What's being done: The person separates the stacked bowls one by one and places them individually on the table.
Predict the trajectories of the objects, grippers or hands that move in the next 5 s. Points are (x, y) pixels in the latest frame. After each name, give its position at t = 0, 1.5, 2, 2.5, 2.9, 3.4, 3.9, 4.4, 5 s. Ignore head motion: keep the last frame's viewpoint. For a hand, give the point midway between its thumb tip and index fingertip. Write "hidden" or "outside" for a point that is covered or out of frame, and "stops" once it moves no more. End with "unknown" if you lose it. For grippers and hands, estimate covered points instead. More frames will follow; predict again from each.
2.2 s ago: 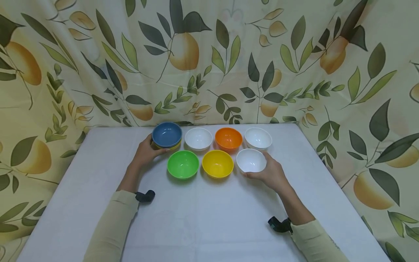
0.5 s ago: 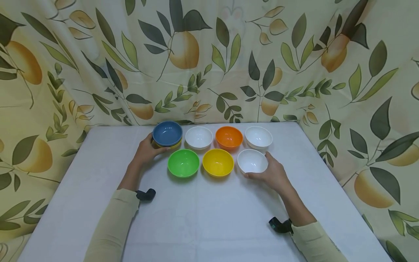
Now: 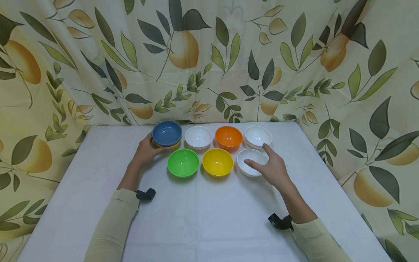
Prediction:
right hand: (262, 152) (199, 121) (183, 123) (172, 133) (173, 135) (174, 136) (173, 136) (174, 135) (177, 131)

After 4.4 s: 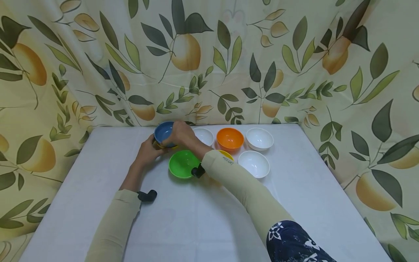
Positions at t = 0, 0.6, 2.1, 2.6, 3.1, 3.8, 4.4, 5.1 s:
blue bowl: (169, 134) (171, 129) (214, 135) (245, 139) (268, 142) (286, 151) (287, 159) (285, 163)
right hand: (175, 136) (179, 133) (224, 136) (255, 140) (279, 143) (296, 154) (298, 163) (296, 166)

